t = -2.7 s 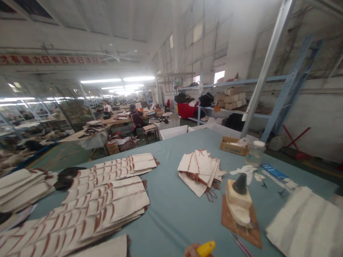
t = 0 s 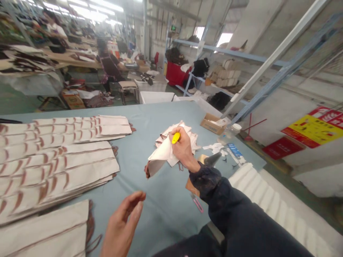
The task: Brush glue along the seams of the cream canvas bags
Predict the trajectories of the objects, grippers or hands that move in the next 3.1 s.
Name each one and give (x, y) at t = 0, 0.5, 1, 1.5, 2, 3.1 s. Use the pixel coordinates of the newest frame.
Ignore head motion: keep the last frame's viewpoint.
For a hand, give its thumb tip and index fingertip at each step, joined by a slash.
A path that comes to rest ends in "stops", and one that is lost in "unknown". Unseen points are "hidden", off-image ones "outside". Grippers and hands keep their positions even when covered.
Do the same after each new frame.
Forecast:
yellow-handled glue brush: (176, 137) (162, 190) (170, 232) (160, 229) (167, 253) outside
cream canvas bag with brown trim: (160, 156) (139, 205) (129, 233) (133, 250) outside outside
left hand: (142, 202)/(142, 195) (121, 223)/(133, 210) (120, 227)/(124, 217) (90, 253)/(108, 252) outside/(118, 255) outside
right hand: (171, 136)/(171, 135) (153, 193)/(152, 195) (155, 246)/(159, 237) (147, 235)/(144, 235) (150, 254)/outside outside

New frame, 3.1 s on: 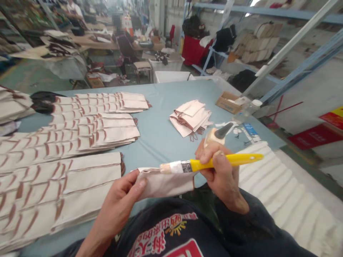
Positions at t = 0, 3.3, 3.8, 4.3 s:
yellow-handled glue brush: (206, 163) (225, 160) stops
right hand: (216, 152)/(197, 163) (227, 156)/(226, 157) (226, 153)/(225, 154) (228, 155)/(223, 156)

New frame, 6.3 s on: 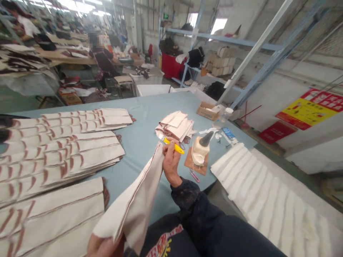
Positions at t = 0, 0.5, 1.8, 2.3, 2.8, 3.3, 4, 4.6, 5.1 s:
yellow-handled glue brush: (170, 143) (157, 137) (175, 191) (168, 203) (170, 204) (172, 180) (167, 176) (163, 191) (165, 200)
cream canvas bag with brown trim: (137, 203) (152, 179) (146, 212) (150, 205) (140, 202) (146, 198) (149, 199) (150, 211) (151, 203)
right hand: (173, 141)/(167, 139) (155, 146)/(148, 139) (183, 173)/(174, 188) (175, 182)/(167, 198) (174, 184)/(170, 202) (169, 165)/(167, 179) (170, 161)/(167, 174) (166, 193)/(156, 199) (158, 216)/(156, 208)

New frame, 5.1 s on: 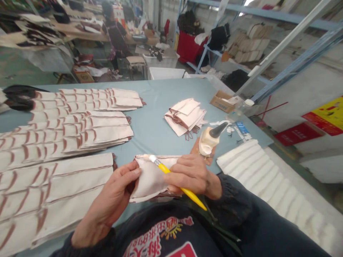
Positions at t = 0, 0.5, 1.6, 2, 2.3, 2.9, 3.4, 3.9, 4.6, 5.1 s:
yellow-handled glue brush: (173, 177) (162, 185) (174, 133) (181, 171) (167, 195) (173, 182) (168, 169) (163, 156) (184, 153) (174, 168)
cream canvas bag with brown trim: (158, 178) (160, 173) (160, 170) (151, 187) (151, 172) (149, 185) (151, 189) (151, 186) (157, 182) (146, 168)
left hand: (150, 175)/(149, 165) (150, 173)/(149, 165) (146, 189)/(150, 191) (139, 186)/(146, 193) (139, 186)/(149, 188) (143, 181)/(146, 182) (145, 180)/(144, 181) (148, 175)/(151, 173) (145, 180)/(144, 192) (142, 178)/(145, 187)
right hand: (165, 190)/(163, 183) (152, 196)/(155, 191) (174, 128)/(169, 132) (183, 167)/(173, 174) (171, 193)/(160, 199) (173, 180)/(164, 188) (172, 173)/(163, 179) (160, 157)/(154, 155) (184, 147)/(175, 150) (169, 171)/(162, 180)

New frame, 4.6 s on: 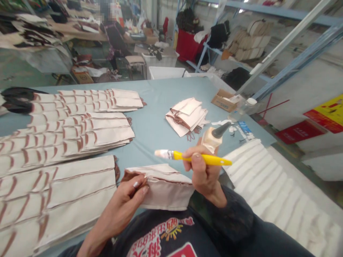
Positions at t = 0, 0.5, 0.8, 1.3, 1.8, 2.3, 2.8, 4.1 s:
yellow-handled glue brush: (190, 157) (181, 175) (180, 174) (182, 165) (179, 161) (180, 156) (187, 167) (189, 144)
cream canvas bag with brown trim: (162, 187) (150, 172) (149, 170) (165, 182) (169, 191) (170, 191) (172, 187) (175, 179)
left hand: (150, 186)/(149, 197) (147, 182)/(150, 192) (150, 179)/(152, 189) (159, 177)/(155, 181) (157, 177)/(156, 182) (158, 178)/(156, 183) (162, 180)/(158, 176) (150, 179)/(151, 174)
right hand: (190, 152)/(180, 154) (176, 178)/(169, 187) (173, 176)/(168, 185) (182, 160)/(173, 169) (179, 156)/(172, 165) (186, 152)/(176, 159) (193, 173)/(182, 174) (191, 140)/(183, 143)

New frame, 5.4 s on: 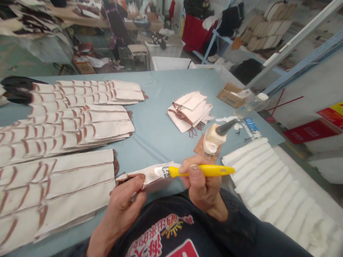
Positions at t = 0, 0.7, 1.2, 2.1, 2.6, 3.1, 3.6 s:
yellow-handled glue brush: (189, 171) (180, 173) (185, 173) (169, 191) (178, 200) (155, 203) (174, 182)
cream canvas bag with brown trim: (153, 177) (150, 175) (163, 186) (158, 191) (159, 182) (148, 178) (139, 173)
left hand: (140, 187)/(147, 194) (143, 181)/(154, 182) (152, 184)/(158, 181) (148, 188)/(149, 176) (144, 184)/(145, 174) (139, 187)/(144, 185) (139, 192)/(146, 200)
right hand: (182, 172)/(171, 179) (188, 161)/(177, 176) (182, 174)/(172, 175) (165, 199)/(160, 195) (171, 208)/(164, 204) (157, 210)/(147, 209) (167, 179)/(162, 186)

